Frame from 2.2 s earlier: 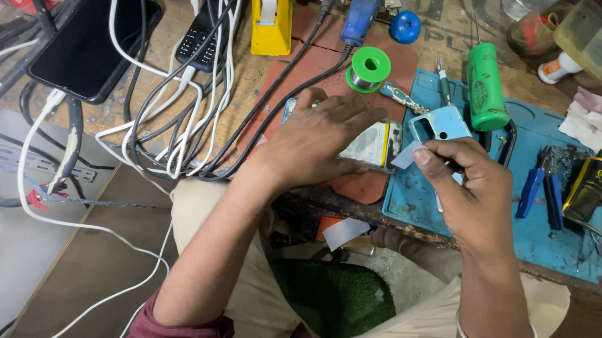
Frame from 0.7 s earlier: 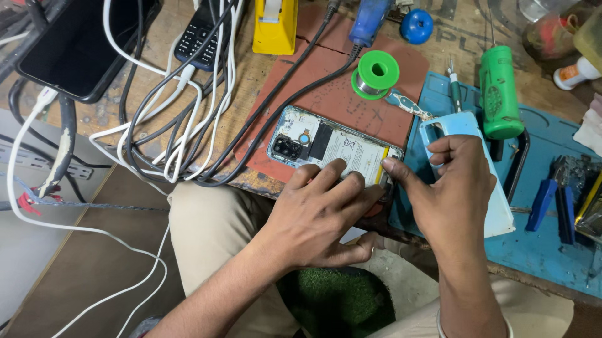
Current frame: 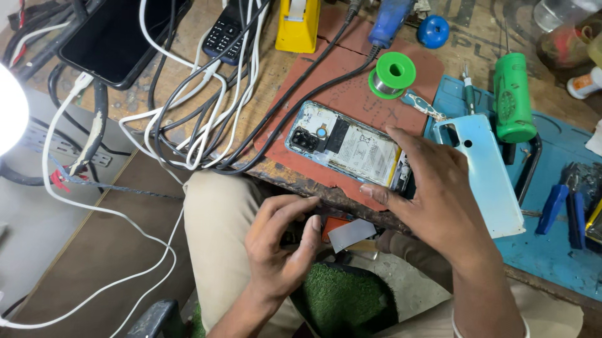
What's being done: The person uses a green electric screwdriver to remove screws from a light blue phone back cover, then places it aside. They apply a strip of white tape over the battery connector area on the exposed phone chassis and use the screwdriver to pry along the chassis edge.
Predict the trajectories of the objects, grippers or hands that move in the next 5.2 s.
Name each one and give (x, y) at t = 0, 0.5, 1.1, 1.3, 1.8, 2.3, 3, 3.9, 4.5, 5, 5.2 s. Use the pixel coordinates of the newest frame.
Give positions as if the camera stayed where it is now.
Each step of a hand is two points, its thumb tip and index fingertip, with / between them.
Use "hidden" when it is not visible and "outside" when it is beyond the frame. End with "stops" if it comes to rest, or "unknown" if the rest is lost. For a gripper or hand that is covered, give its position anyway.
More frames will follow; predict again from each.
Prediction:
small strip of white tape: hidden hidden hidden hidden hidden hidden (432, 155) (405, 185) (398, 188) (413, 158) (409, 155)
left hand: (313, 217)/(308, 198) (307, 179)/(309, 131) (313, 177)/(315, 143) (314, 173)/(316, 143) (314, 172)/(317, 142) (314, 170)/(317, 142) (353, 177)/(364, 151) (395, 208)/(388, 194) (386, 192)/(388, 188) (390, 200)/(389, 163) (391, 207)/(397, 163)
right hand: (365, 193)/(393, 131) (331, 176)/(342, 151) (334, 167)/(340, 157) (337, 176)/(339, 164) (344, 186)/(345, 169) (334, 175)/(332, 164) (446, 160)/(472, 136) (421, 199)/(426, 180) (409, 193)/(416, 175) (425, 159)/(424, 155) (421, 155)/(420, 151)

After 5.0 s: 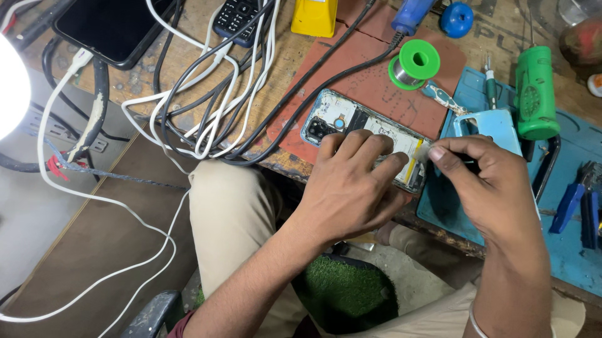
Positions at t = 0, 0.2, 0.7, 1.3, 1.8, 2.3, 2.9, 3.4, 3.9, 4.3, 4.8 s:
light blue phone back cover: (495, 146) (495, 146) (495, 146) (492, 170) (501, 163) (496, 170) stops
black and yellow glue tube: hidden hidden hidden outside hidden hidden hidden hidden outside (478, 265) (388, 290)
left hand: (400, 195)/(402, 157) (401, 202)/(409, 157) (406, 206)/(409, 148) (389, 228)/(392, 168) (391, 207)/(373, 141) (380, 191)/(362, 123) (368, 192)/(358, 119) (339, 184)/(344, 147) (332, 185)/(341, 157) (380, 247)/(372, 203) (329, 257)/(347, 249)
right hand: (435, 154)/(433, 149) (431, 150)/(430, 146) (432, 142)/(460, 127) (460, 197)/(532, 166) (477, 193)/(540, 162) (397, 201)/(397, 168) (394, 186)/(392, 161) (592, 146)/(597, 143) (590, 193)/(593, 212) (472, 263)/(488, 247) (412, 294)/(380, 268)

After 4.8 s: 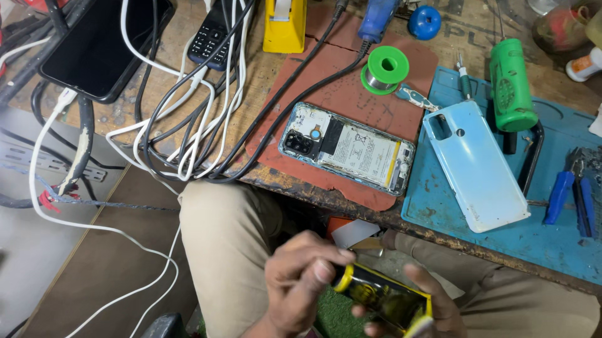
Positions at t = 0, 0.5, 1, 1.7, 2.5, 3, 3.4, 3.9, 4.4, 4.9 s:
black and yellow glue tube: (384, 296) (389, 296) (440, 272) (458, 167) stops
green electric screwdriver: (512, 84) (512, 84) (512, 84) (512, 84) (570, 119) (562, 141) (489, 242) (467, 242) (466, 241) (459, 239)
left hand: (323, 267)/(342, 257) (338, 261)/(329, 255) (322, 250)/(319, 255) (328, 200)/(311, 191) (349, 185)/(336, 152) (349, 185)/(336, 150) (373, 201)/(335, 146) (377, 199)/(338, 149) stops
right hand: (418, 298)/(383, 274) (407, 316)/(388, 284) (444, 295)/(448, 261) (513, 146)/(550, 132) (569, 104)/(527, 122) (597, 112)/(525, 124) (474, 254)/(486, 207) (458, 259)/(463, 224) (457, 260)/(462, 219) (452, 262)/(459, 227)

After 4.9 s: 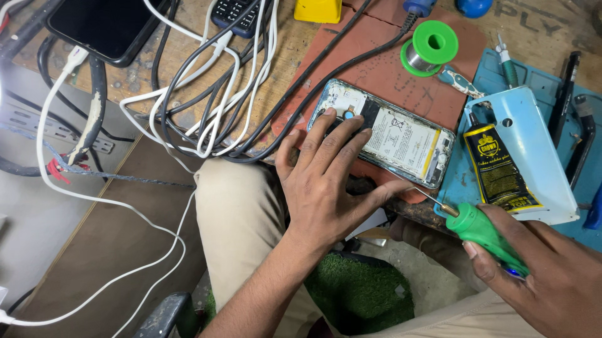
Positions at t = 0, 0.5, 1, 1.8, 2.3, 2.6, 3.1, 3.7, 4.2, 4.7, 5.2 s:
green electric screwdriver: (485, 238) (483, 236) (490, 234) (484, 231) (479, 228) (475, 224) (472, 222) (461, 216) (455, 211) (454, 210) (446, 207)
left hand: (404, 187)/(365, 135) (404, 188)/(366, 136) (399, 184)/(367, 135) (401, 184)/(369, 135) (401, 182)/(369, 135) (402, 182)/(370, 136) (395, 183)/(312, 110) (389, 179)/(297, 110) stops
right hand: (469, 259)/(479, 224) (468, 257)/(480, 219) (470, 248)/(483, 208) (461, 248)/(483, 208) (460, 245)/(477, 204) (457, 247)/(471, 212) (452, 241)/(466, 203) (443, 234)/(460, 196) (439, 228)/(456, 187) (440, 227)/(456, 188) (429, 224)/(445, 191)

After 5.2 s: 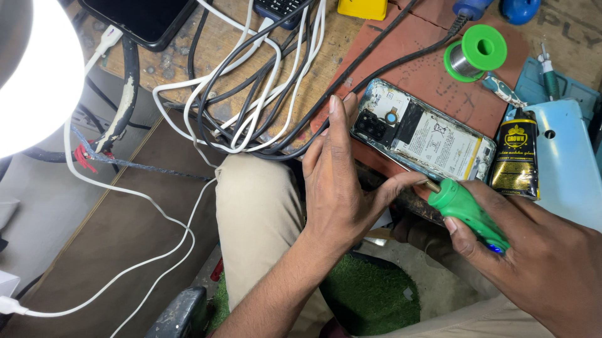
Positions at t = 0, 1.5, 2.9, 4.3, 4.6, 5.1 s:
green electric screwdriver: (468, 215) (463, 209) (464, 212) (453, 207) (449, 206) (506, 243)
left hand: (419, 184)/(333, 104) (415, 178)/(331, 103) (412, 176)/(331, 104) (409, 171)/(328, 101) (407, 174)/(328, 101) (403, 185)/(328, 111)
right hand: (448, 231)/(466, 198) (443, 225)/(460, 191) (441, 226)/(461, 194) (437, 222)/(461, 186) (430, 224)/(459, 189) (489, 250)/(502, 212)

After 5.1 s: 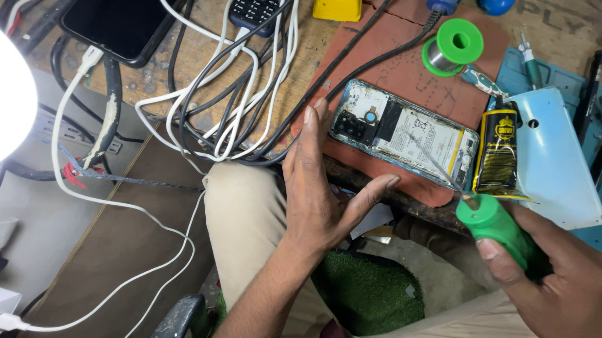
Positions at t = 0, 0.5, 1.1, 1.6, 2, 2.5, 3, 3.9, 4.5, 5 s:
opened smartphone chassis: (404, 134) (399, 133) (381, 136) (372, 153) (405, 127) (415, 110) stops
green electric screwdriver: (503, 235) (522, 262) (520, 252) (514, 251) (508, 243) (505, 258) (518, 254) (508, 248) (505, 244) (504, 240)
left hand: (393, 182)/(310, 114) (444, 197)/(416, 143) (435, 195)/(423, 147) (410, 219)/(346, 135) (377, 198)/(390, 105) (431, 216)/(374, 133) (431, 213)/(375, 135) (424, 207)/(378, 134) (426, 206)/(379, 134) (400, 185)/(336, 118)
right hand: (486, 243)/(498, 203) (525, 252)/(518, 233) (523, 243)/(518, 222) (514, 245)/(511, 223) (495, 248)/(515, 212) (484, 266)/(493, 226) (496, 264)/(507, 221) (484, 260)/(492, 215) (481, 257)/(490, 211) (482, 251)/(491, 206)

